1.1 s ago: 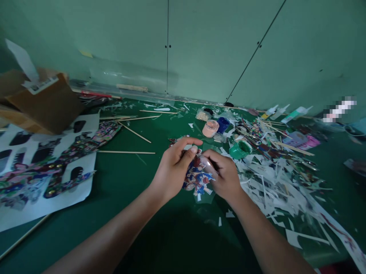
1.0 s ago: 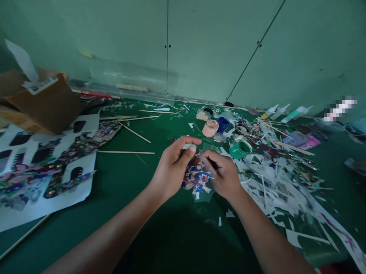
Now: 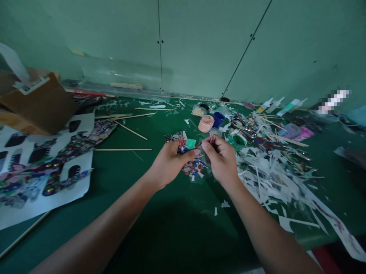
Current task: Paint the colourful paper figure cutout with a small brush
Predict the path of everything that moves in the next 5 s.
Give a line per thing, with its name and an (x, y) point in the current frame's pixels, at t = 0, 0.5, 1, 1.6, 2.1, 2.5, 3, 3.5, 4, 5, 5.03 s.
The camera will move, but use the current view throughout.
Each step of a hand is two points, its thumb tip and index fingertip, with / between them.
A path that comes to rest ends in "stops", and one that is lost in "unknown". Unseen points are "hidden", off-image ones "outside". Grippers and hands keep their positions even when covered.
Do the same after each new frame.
colourful paper figure cutout: (191, 161) (187, 156) (179, 149) (186, 155) (184, 139) (179, 132) (179, 133) (179, 132) (193, 143) (181, 146) (181, 146)
small pink-handled brush: (214, 145) (212, 146) (247, 141) (209, 152) (211, 150) (209, 151) (206, 154) (207, 153) (218, 145) (207, 152) (207, 152)
left hand: (201, 153)/(200, 152) (196, 149)/(193, 154) (188, 143)/(185, 145) (196, 151)/(192, 154) (197, 149)/(195, 152) (193, 142)/(190, 148) (192, 142)/(192, 149) (193, 142)/(192, 151) (203, 155)/(201, 160) (191, 141)/(190, 144) (192, 141)/(190, 144)
right hand: (203, 141)/(204, 149) (203, 141)/(205, 147) (242, 127)/(240, 137) (200, 144)/(200, 149) (208, 137)/(202, 138) (200, 148)/(195, 143) (196, 152)/(192, 148) (196, 151)/(191, 145) (207, 141)/(202, 138) (201, 148)/(197, 153) (200, 148)/(197, 153)

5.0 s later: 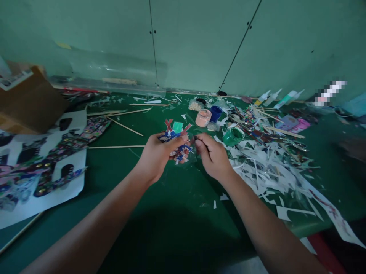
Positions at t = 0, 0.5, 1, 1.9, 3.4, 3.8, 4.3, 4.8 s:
left hand: (188, 135)/(187, 138) (193, 142)/(190, 143) (197, 147)/(192, 150) (190, 141)/(183, 153) (194, 142)/(187, 151) (193, 142)/(186, 151) (190, 139)/(184, 147) (189, 141)/(183, 151)

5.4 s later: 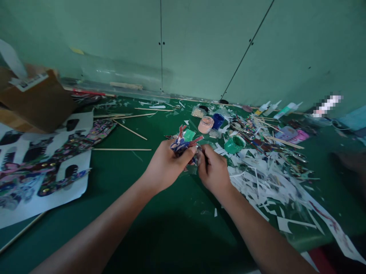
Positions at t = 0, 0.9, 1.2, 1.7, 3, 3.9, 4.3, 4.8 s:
colourful paper figure cutout: (185, 146) (186, 148) (185, 148) (185, 150) (192, 164) (188, 166) stops
small pink-handled brush: (205, 158) (206, 159) (205, 160) (204, 161) (214, 156) hidden hidden hidden
right hand: (199, 154)/(197, 157) (198, 156)/(199, 162) (197, 155)/(196, 161) (195, 157)/(198, 164) (202, 147)/(204, 159) (203, 147)/(204, 163) (201, 149)/(202, 163) (199, 151)/(201, 164)

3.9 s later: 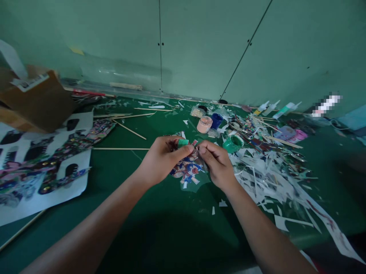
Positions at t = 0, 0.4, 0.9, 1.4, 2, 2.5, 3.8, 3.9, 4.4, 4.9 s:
colourful paper figure cutout: (186, 165) (186, 165) (185, 166) (186, 168) (186, 165) (187, 150) (179, 134) stops
small pink-handled brush: hidden hidden hidden hidden (208, 155) (210, 160) (206, 147) (203, 153) (197, 163) (203, 156)
left hand: (194, 149)/(185, 157) (193, 148)/(185, 157) (193, 149)/(187, 157) (195, 149)/(189, 159) (192, 153)/(189, 157) (200, 157)/(198, 149) (192, 141)/(190, 150) (190, 141)/(190, 150) (183, 137)/(187, 156) (193, 147)/(194, 158)
right hand: (200, 147)/(201, 162) (198, 148)/(199, 162) (197, 150)/(199, 163) (198, 155)/(202, 167) (194, 155)/(201, 162) (200, 146)/(206, 155) (200, 146)/(193, 142) (196, 149)/(191, 148) (193, 159)/(188, 159) (198, 154)/(195, 157)

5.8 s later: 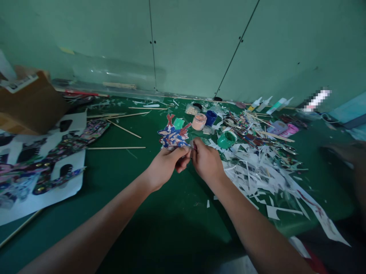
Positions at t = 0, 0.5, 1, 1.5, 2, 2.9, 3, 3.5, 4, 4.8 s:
colourful paper figure cutout: (174, 135) (172, 135) (170, 136) (171, 138) (176, 138) (172, 136) (170, 135) (173, 135) (175, 142) (177, 144)
small pink-handled brush: (195, 149) (196, 152) (192, 151) (195, 151) (196, 150) (211, 146) (209, 148) (207, 149) (198, 153) (200, 151)
left hand: (188, 147)/(187, 159) (187, 146)/(186, 160) (184, 145)/(181, 160) (187, 147)/(186, 160) (188, 150)/(186, 164) (185, 145)/(191, 143) (184, 146)/(189, 143) (184, 140)/(181, 143) (186, 138)/(186, 142) (186, 143)/(187, 145)
right hand: (192, 148)/(190, 147) (192, 150)/(190, 153) (190, 150)/(189, 151) (193, 149)/(190, 151) (193, 149)/(189, 148) (208, 141)/(203, 120) (207, 139)/(202, 120) (200, 136)/(194, 129) (194, 138)/(191, 148) (190, 146)/(191, 158)

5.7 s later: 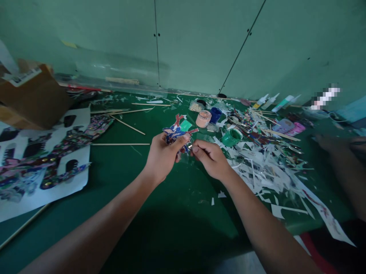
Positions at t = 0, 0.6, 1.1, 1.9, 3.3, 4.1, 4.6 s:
colourful paper figure cutout: (180, 138) (179, 135) (191, 130) (180, 127) (182, 129) (184, 140) (177, 137)
small pink-handled brush: (205, 152) (206, 152) (208, 149) (197, 150) (196, 149) (207, 146) (210, 138)
left hand: (188, 134)/(185, 143) (189, 135)/(184, 142) (195, 140)/(193, 137) (189, 139)/(189, 151) (192, 141)/(192, 154) (197, 143)/(193, 145) (190, 134)/(185, 142)
right hand: (192, 147)/(193, 158) (193, 146)/(193, 157) (200, 134)/(204, 143) (193, 147)/(187, 139) (194, 147)/(187, 137) (195, 144)/(200, 152) (203, 137)/(202, 135)

